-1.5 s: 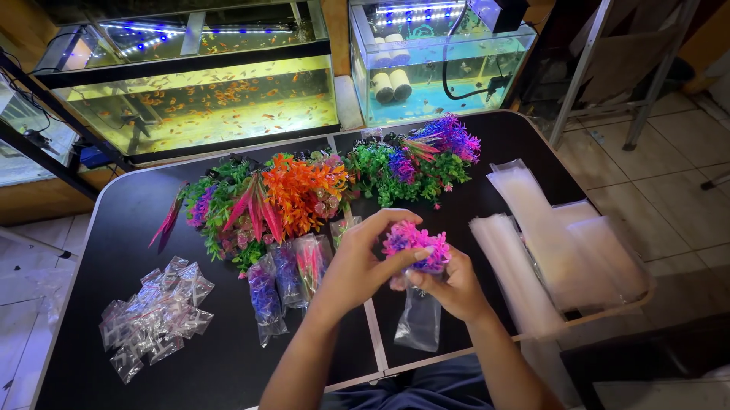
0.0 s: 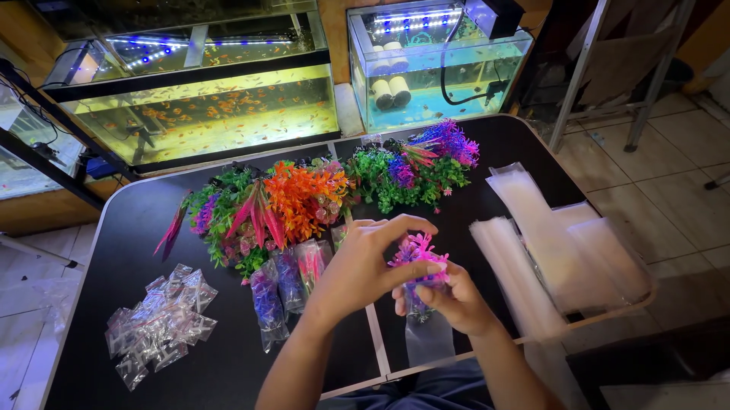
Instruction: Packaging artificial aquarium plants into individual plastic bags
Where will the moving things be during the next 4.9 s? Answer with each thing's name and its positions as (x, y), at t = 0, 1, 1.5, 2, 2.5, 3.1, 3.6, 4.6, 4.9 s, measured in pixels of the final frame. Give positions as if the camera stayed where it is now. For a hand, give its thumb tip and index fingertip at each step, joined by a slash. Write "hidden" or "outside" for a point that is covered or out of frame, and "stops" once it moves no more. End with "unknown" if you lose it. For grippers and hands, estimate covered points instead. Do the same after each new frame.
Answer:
pink and purple artificial plant: (419, 269) (438, 264) (444, 268) (445, 274) (445, 281) (437, 282) (433, 286) (430, 282) (431, 289)
clear plastic bag: (428, 321) (433, 323) (437, 330) (441, 335) (446, 339) (444, 337) (441, 331) (434, 310) (432, 302)
left hand: (436, 273)/(434, 234) (425, 280)/(419, 243) (435, 284)/(428, 273) (423, 283)/(429, 271) (430, 283)/(424, 273) (413, 274)/(414, 271) (414, 278)/(410, 284) (425, 282)/(421, 275) (426, 283)/(425, 277)
right hand: (418, 289)/(404, 279) (439, 277)/(422, 282) (453, 277)/(435, 274) (453, 281)/(426, 293) (454, 291)/(428, 310) (445, 313)/(419, 323) (433, 310)/(413, 278) (423, 300)/(408, 265) (426, 301)/(411, 284)

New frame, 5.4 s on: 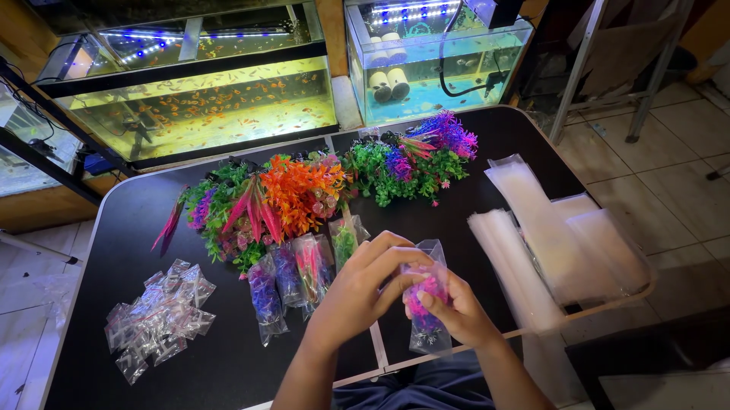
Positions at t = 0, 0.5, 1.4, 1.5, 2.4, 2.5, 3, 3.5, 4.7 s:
pink and purple artificial plant: (427, 298) (428, 304) (413, 305) (414, 306) (416, 304) (420, 306) (437, 308) (429, 300) (416, 299)
clear plastic bag: (429, 297) (427, 299) (414, 293) (415, 293) (421, 286) (424, 286) (436, 289) (429, 286) (410, 268)
left hand: (420, 274)/(430, 264) (424, 274)/(411, 257) (423, 273)/(408, 266) (423, 275)/(408, 268) (431, 277)/(420, 271) (429, 276)/(420, 268) (436, 273)/(428, 268) (439, 273)/(438, 264) (417, 267)/(423, 268)
right hand: (420, 295)/(408, 279) (419, 292)/(409, 274) (394, 319)/(393, 312) (395, 324)/(391, 316) (419, 290)/(415, 280) (419, 289)/(419, 288) (424, 295)/(439, 285) (431, 317)/(425, 271) (409, 347)/(402, 283)

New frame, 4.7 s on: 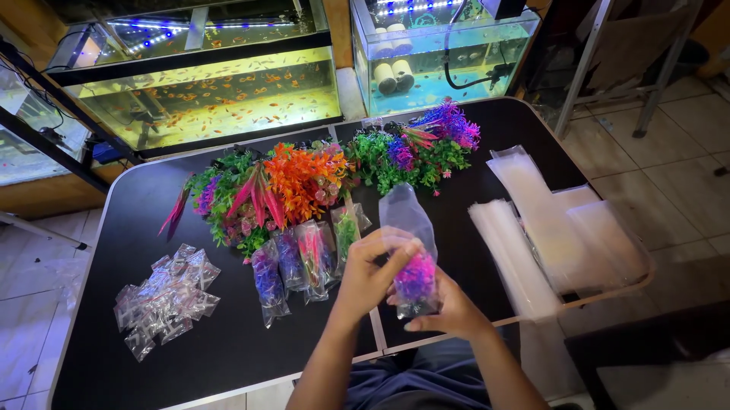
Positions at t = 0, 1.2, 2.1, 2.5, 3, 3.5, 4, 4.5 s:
pink and purple artificial plant: (415, 280) (413, 282) (423, 287) (422, 289) (415, 299) (422, 292) (428, 285) (428, 281)
clear plastic bag: (409, 251) (411, 246) (422, 257) (422, 261) (415, 273) (425, 266) (432, 256) (430, 256)
left hand: (416, 247)/(422, 249) (424, 236)/(420, 230) (429, 239)/(433, 230) (433, 241)/(442, 222) (424, 225)/(418, 203) (420, 238)/(426, 237) (399, 249)/(397, 248) (436, 292)/(434, 241)
right hand: (408, 327)/(402, 267) (402, 313)/(391, 308) (412, 293)/(401, 290) (411, 280)/(404, 274) (419, 288)/(399, 292) (430, 281)/(407, 286) (438, 269)/(414, 265) (438, 271)/(431, 257)

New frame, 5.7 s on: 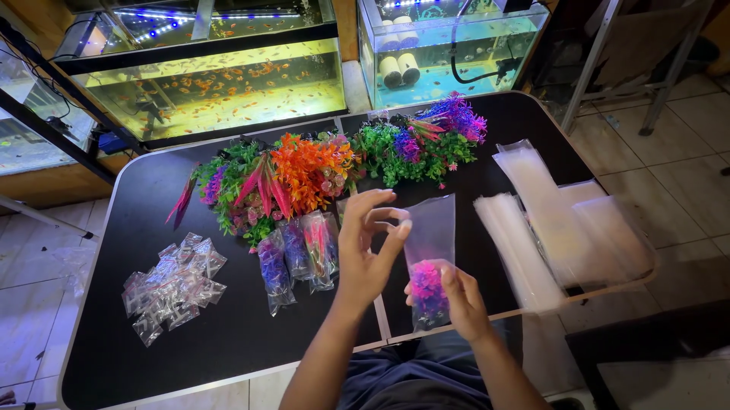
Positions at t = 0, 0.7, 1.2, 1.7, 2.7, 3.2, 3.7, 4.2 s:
pink and purple artificial plant: (428, 288) (431, 281) (443, 284) (443, 294) (442, 296) (439, 287) (444, 294) (449, 316)
clear plastic bag: (430, 261) (437, 250) (444, 255) (443, 266) (443, 265) (439, 259) (451, 265) (460, 278)
left hand: (406, 226)/(391, 196) (424, 262)/(426, 253) (448, 291)/(441, 259) (445, 296)/(443, 250) (444, 293)/(443, 268) (442, 294)/(434, 254) (448, 304)/(446, 268) (451, 309)/(462, 295)
right hand: (446, 271)/(416, 268) (451, 265)/(437, 261) (463, 259)/(457, 267) (458, 264)/(449, 259) (455, 268)/(457, 233) (457, 271)/(449, 254) (483, 263)/(477, 223) (461, 235)/(473, 204)

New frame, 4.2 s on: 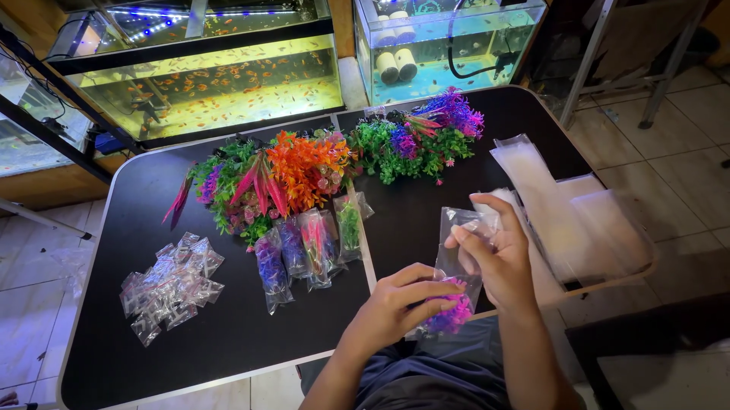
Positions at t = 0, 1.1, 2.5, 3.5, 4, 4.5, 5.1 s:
pink and purple artificial plant: (447, 311) (440, 294) (422, 280) (415, 274) (381, 268) (325, 236) (329, 226)
clear plastic bag: (457, 273) (440, 292) (423, 283) (415, 276) (381, 273) (328, 241) (330, 231)
left hand: (449, 304)/(460, 290) (436, 288)/(439, 266) (405, 249)/(410, 249) (407, 256)/(396, 231) (381, 263)/(374, 256) (329, 229)/(311, 222) (330, 216)/(306, 205)
right hand: (459, 230)/(470, 199) (448, 304)/(447, 269) (419, 286)/(417, 273) (410, 285)/(404, 277) (388, 306)/(388, 303) stops

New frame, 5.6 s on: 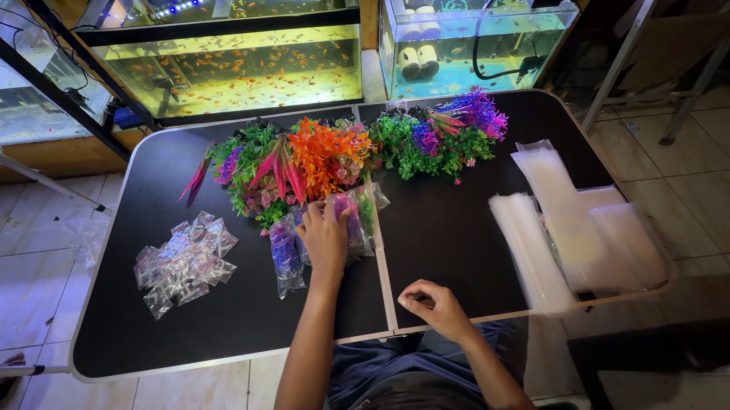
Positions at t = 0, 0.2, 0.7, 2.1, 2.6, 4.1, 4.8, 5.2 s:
clear plastic bag: hidden hidden hidden (529, 246) (536, 254) (443, 292) (448, 267) (451, 264)
left hand: (348, 210)/(332, 198) (343, 214)/(334, 201) (345, 224)/(343, 217) (416, 279)/(417, 277) (416, 279)/(416, 278) (448, 315)/(449, 307) (440, 297)/(438, 296) (444, 302)/(441, 305)
right hand: (402, 301)/(400, 301) (404, 299)/(401, 301) (423, 290)/(421, 280) (517, 250)/(526, 240) (535, 242)/(537, 241) (457, 265)/(446, 259) (453, 225)/(446, 221) (458, 218)/(449, 214)

